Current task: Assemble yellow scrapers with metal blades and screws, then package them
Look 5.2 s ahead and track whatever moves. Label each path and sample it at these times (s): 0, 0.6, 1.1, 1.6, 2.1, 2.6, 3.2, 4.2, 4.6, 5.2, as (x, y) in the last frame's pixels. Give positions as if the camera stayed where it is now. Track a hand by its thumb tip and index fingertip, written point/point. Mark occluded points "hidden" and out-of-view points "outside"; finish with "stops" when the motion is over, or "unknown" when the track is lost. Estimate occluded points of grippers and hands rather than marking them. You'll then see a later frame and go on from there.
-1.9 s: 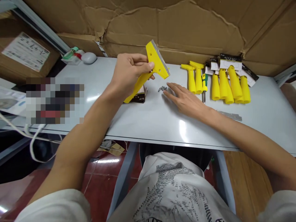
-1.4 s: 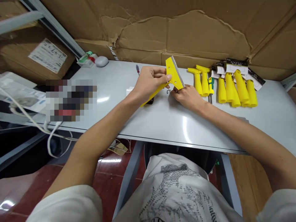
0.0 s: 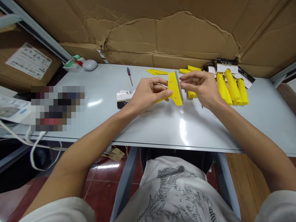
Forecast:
yellow scraper with metal blade: (166, 94) (173, 104) (162, 88) (151, 87) (155, 91) (163, 97) (166, 99) (158, 93) (153, 89) (161, 106)
small metal screw: hidden hidden hidden hidden hidden hidden hidden hidden (171, 110) (189, 85)
left hand: (181, 94)/(171, 89) (188, 106)/(174, 97) (178, 87)/(166, 80) (169, 76)/(155, 71) (173, 79)/(158, 75) (179, 89)/(170, 83) (184, 91)/(170, 84) (176, 85)/(164, 79) (171, 75)/(158, 73) (179, 103)/(173, 94)
right hand: (176, 85)/(180, 80) (178, 95)/(182, 88) (185, 92)/(178, 88) (174, 101)/(164, 97) (176, 97)/(170, 99) (173, 90)/(178, 91) (170, 95)/(175, 98) (178, 100)/(172, 102) (172, 110)/(172, 113) (183, 85)/(188, 86)

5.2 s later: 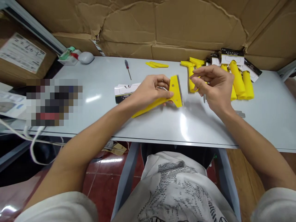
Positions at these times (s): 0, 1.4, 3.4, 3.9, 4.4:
yellow scraper with metal blade: (161, 100) (167, 103) stops
green and yellow screwdriver: (206, 81) (206, 81) (206, 82) (212, 84) (210, 89)
small metal screw: (191, 78) (175, 92) (190, 115) stops
left hand: (180, 97)/(173, 87) (184, 103)/(174, 94) (185, 115)/(179, 116) stops
right hand: (184, 77)/(190, 78) (178, 90)/(173, 93) (201, 78)/(202, 68) (206, 84)/(219, 55) (205, 85)/(215, 60)

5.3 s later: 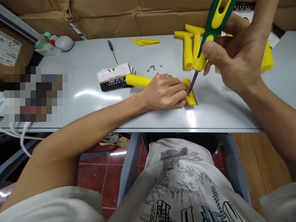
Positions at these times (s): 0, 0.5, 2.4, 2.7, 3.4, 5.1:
green and yellow screwdriver: (208, 40) (206, 42) hidden (210, 48) (255, 27) (223, 41)
right hand: (204, 49)/outside (210, 39)/(225, 3) unknown

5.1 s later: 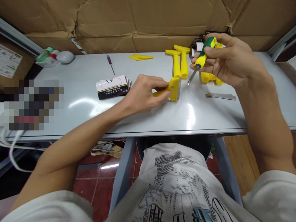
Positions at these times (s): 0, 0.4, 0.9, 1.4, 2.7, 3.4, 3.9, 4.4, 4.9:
yellow scraper with metal blade: hidden (160, 100) (157, 98) (157, 98) (156, 106) (168, 104) (159, 96) stops
green and yellow screwdriver: (203, 59) (199, 57) (188, 66) (187, 68) (182, 69) (191, 57) (188, 62) (189, 62) (192, 61)
stack of black and white packaging cards: (113, 88) (113, 88) (113, 88) (113, 88) (113, 88) (113, 88) (113, 88) (117, 79) (121, 72)
right hand: (199, 49)/(211, 36) (187, 61)/(203, 27) (176, 80)/(189, 46) (179, 84)/(188, 47) (183, 92)/(178, 38) (179, 75)/(185, 25) (183, 88)/(186, 33) (180, 86)/(188, 32) (183, 87)/(185, 36)

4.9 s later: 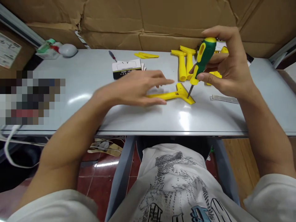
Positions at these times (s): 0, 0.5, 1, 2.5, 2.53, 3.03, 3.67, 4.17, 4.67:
yellow scraper with metal blade: (166, 96) (163, 94) (163, 94) (164, 94) (163, 94) (165, 94) (165, 91) (167, 96) (160, 91)
green and yellow screwdriver: (201, 64) (200, 65) (196, 70) (192, 73) (192, 73) (192, 73) (199, 62) (198, 65) (195, 68)
left hand: (162, 94)/(167, 77) (157, 95)/(169, 93) (158, 95)/(169, 93) (159, 93)/(168, 94) (159, 93)/(168, 94) (162, 96)/(171, 94) (163, 94)/(167, 91) (162, 98)/(167, 95) (155, 90)/(163, 92)
right hand: (190, 89)/(197, 39) (200, 84)/(206, 37) (190, 89)/(197, 48) (191, 87)/(194, 47) (191, 88)/(194, 47) (191, 87)/(197, 48) (186, 78)/(200, 33) (181, 83)/(191, 37) (192, 86)/(196, 40)

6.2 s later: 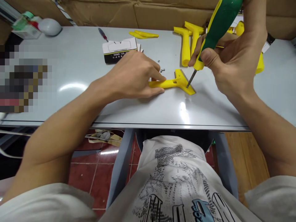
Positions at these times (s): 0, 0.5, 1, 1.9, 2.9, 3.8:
green and yellow screwdriver: (212, 38) (212, 37) (210, 60) (208, 77) (210, 93) (210, 93)
left hand: (161, 88)/(163, 85) (166, 89)/(163, 90) (156, 65)/(158, 65) (152, 70)/(158, 74) (173, 67)/(169, 74) (161, 70)/(162, 73)

